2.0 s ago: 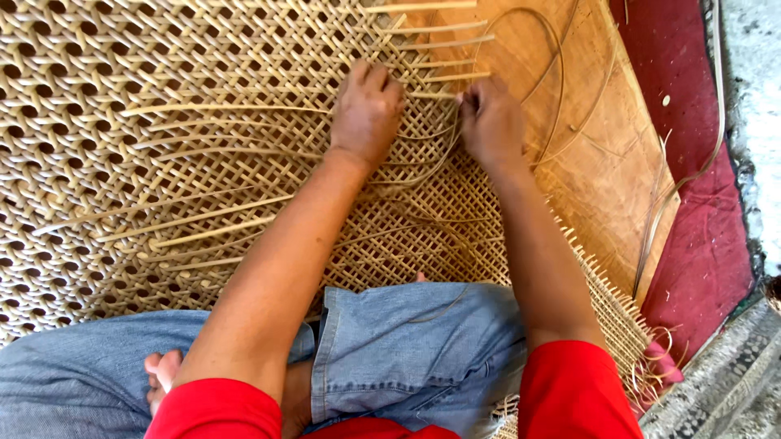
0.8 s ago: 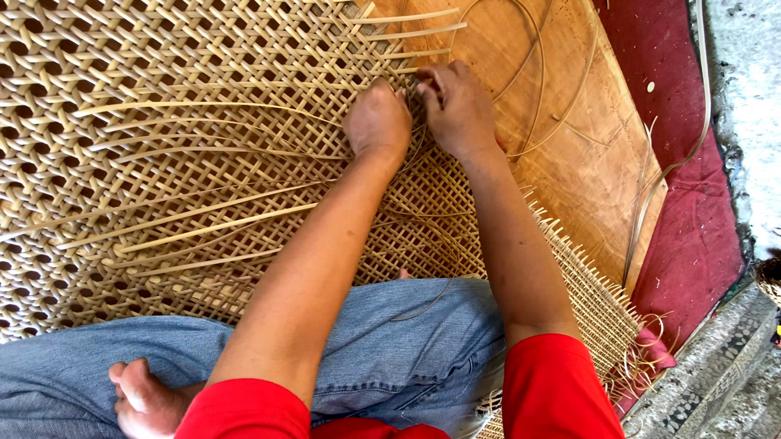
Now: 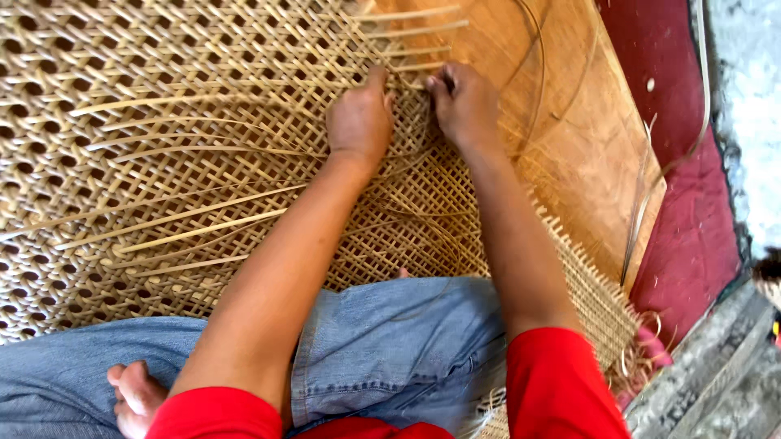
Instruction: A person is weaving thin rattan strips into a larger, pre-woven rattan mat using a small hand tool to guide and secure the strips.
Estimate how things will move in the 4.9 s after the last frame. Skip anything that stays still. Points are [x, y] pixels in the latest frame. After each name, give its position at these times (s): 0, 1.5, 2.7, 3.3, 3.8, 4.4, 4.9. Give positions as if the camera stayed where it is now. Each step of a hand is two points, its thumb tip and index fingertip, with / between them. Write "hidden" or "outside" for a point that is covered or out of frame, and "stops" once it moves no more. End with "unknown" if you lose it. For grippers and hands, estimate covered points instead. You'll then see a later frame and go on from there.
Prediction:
red-handled weaving tool: [447, 83] hidden [165, 245] [119, 128] hidden hidden [233, 107]
long thin rattan strip: hidden [160, 156] [40, 183] [75, 144] outside outside outside
left hand: [394, 94]/[380, 75] [201, 252]/[182, 198] [36, 211]/[19, 159] [49, 176]/[54, 162] [91, 153]/[81, 152] [95, 146]/[99, 152] [82, 148]/[80, 158]
right hand: [434, 80]/[436, 92] [171, 152]/[176, 112] [76, 190]/[57, 178] [108, 125]/[111, 131] [100, 140]/[84, 120] [113, 59]/[117, 65] [137, 110]/[134, 107]

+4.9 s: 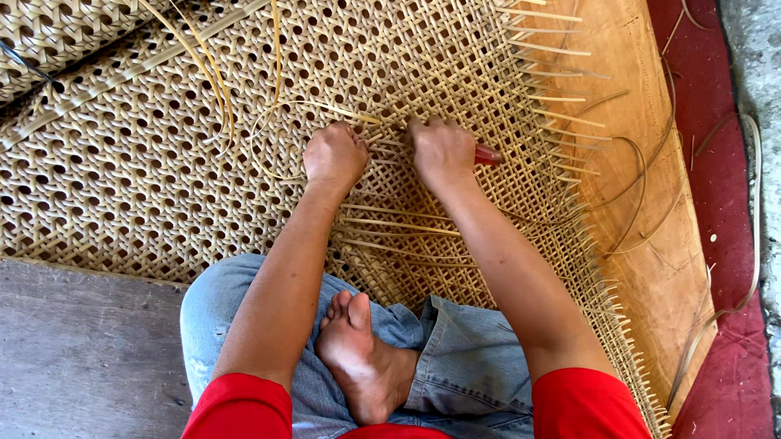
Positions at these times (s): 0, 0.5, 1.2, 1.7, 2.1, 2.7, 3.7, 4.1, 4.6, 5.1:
red-handled weaving tool: [481, 154] [473, 160] [458, 157] [420, 124] [500, 170] [507, 149] [550, 191] [449, 132] [444, 127] [517, 174]
long thin rattan strip: [293, 102] [298, 103] [408, 136] [336, 117] [341, 123] [352, 108] [501, 169] [355, 98] stops
left hand: [360, 148]/[355, 153] [361, 148]/[357, 152] [387, 148]/[386, 135] [383, 152]/[372, 155] [390, 151]/[379, 154] [393, 143]/[389, 148] [460, 158]/[476, 130] [414, 147]/[410, 146] [403, 155]/[398, 155] [402, 152]/[401, 151]
right hand: [424, 137]/[413, 135] [408, 138]/[410, 138] [436, 153]/[437, 153] [404, 144]/[414, 146] [425, 135]/[445, 140] [435, 134]/[442, 136] [524, 174]/[528, 182] [433, 147]/[437, 149] [425, 147]/[444, 150] [441, 132]/[457, 146]

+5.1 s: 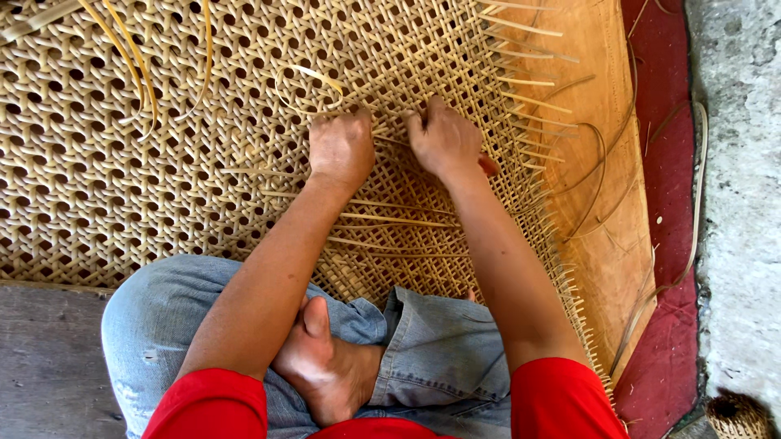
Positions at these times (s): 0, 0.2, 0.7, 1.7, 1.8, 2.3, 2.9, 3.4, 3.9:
red-handled weaving tool: [486, 163] [487, 140] [486, 151] [483, 145] [485, 152] hidden hidden hidden hidden
long thin rattan strip: [305, 71] [306, 67] [304, 68] [308, 68] [306, 69] [309, 70] [419, 127] [406, 126] [441, 137]
left hand: [363, 134]/[362, 133] [361, 133]/[362, 132] [362, 128]/[366, 127] [364, 130]/[371, 130] [370, 127]/[376, 132] [385, 123]/[389, 116] [328, 146]/[333, 93] [341, 86]/[350, 98] [367, 127]/[344, 117]
right hand: [405, 115]/[422, 131] [404, 125]/[419, 124] [411, 130]/[414, 126] [414, 126]/[413, 123] [414, 125]/[414, 122] [408, 118]/[417, 130] [471, 123]/[484, 108] [442, 137]/[451, 147] [512, 154]/[521, 166]

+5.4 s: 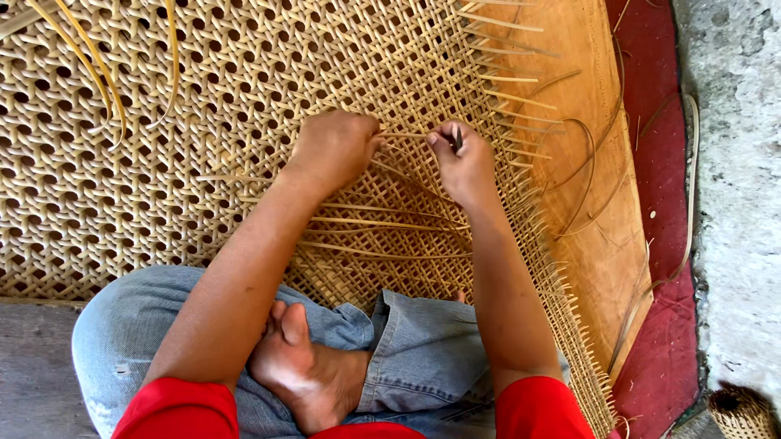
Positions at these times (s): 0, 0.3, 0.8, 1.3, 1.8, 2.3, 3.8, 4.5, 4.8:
red-handled weaving tool: [455, 139] hidden hidden hidden [486, 191] [489, 158] [435, 128] [464, 132] [479, 134]
long thin rattan strip: [404, 135] [371, 120] [339, 97] [346, 103] [349, 112] [349, 107] [393, 129] [385, 129] [386, 127]
left hand: [387, 150]/[375, 154] [355, 135]/[353, 138] [361, 148]/[360, 149] [376, 153]/[370, 159] [371, 144]/[362, 151] [372, 146]/[367, 147] [382, 160]/[372, 160] [391, 161]/[381, 161] [393, 159]/[386, 163]
right hand: [430, 145]/[425, 147] [395, 143]/[393, 136] [392, 153]/[390, 142] [394, 170]/[389, 139] [423, 137]/[428, 141] [421, 129]/[421, 133] [412, 144]/[418, 145] [415, 136]/[428, 137] [418, 136]/[433, 141]

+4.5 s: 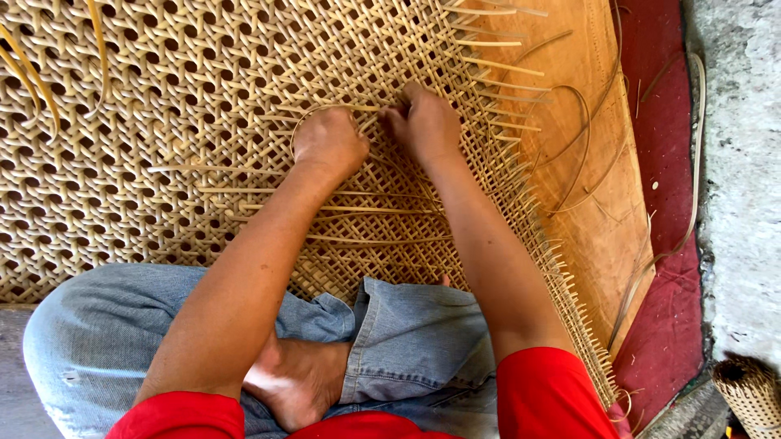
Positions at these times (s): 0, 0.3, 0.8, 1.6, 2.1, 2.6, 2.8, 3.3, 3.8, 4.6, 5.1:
red-handled weaving tool: [440, 106] [456, 107] [480, 109] hidden hidden hidden hidden hidden hidden [510, 202] [556, 180]
long thin rattan strip: [354, 106] [355, 104] [350, 107] [453, 132] [491, 146] [491, 146] [491, 146] [491, 146] [491, 146] [428, 128] [475, 122]
left hand: [362, 141]/[352, 142] [364, 139]/[358, 144] [356, 138]/[353, 135] [396, 107]/[389, 112] [65, 248]/[33, 236] [41, 397]/[20, 394] [35, 405]/[11, 403] [36, 388]/[15, 385] outside [433, 179]/[440, 141] [471, 151]/[474, 150]
right hand: [386, 113]/[401, 113] [389, 113]/[406, 117] [406, 105]/[408, 103] [512, 156]/[508, 162] [542, 253]/[546, 267] [279, 309]/[243, 311] [276, 302]/[243, 307] [496, 286]/[490, 281] [584, 228]/[587, 219] [460, 161]/[465, 158] [536, 174]/[527, 170]

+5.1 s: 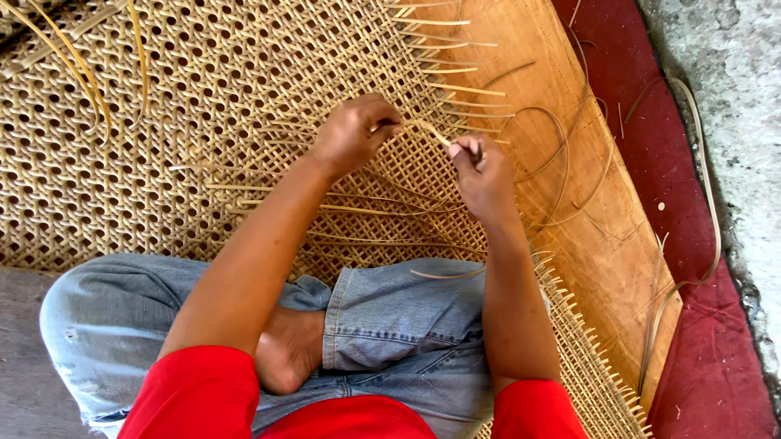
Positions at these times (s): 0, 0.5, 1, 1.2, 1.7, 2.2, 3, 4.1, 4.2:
red-handled weaving tool: [478, 156] [459, 154] [443, 184] [438, 193] [460, 174] [468, 150] [565, 172] [482, 161] [476, 152]
long thin rattan strip: [425, 124] [401, 148] [375, 133] [370, 135] [372, 127] [354, 123] [488, 157] [387, 150] [389, 150]
left hand: [398, 132]/[400, 131] [379, 153]/[377, 162] [369, 147]/[370, 151] [364, 150]/[362, 154] [367, 146]/[356, 145] [370, 146]/[365, 145] [398, 143]/[407, 135] [368, 164]/[362, 170] [367, 162]/[362, 168]
right hand: [459, 152]/[453, 150] [438, 148]/[436, 140] [393, 151]/[394, 133] [388, 167]/[379, 141] [398, 137]/[407, 143] [401, 140]/[404, 136] [541, 174]/[547, 175] [414, 131]/[427, 138] [408, 138]/[419, 142]

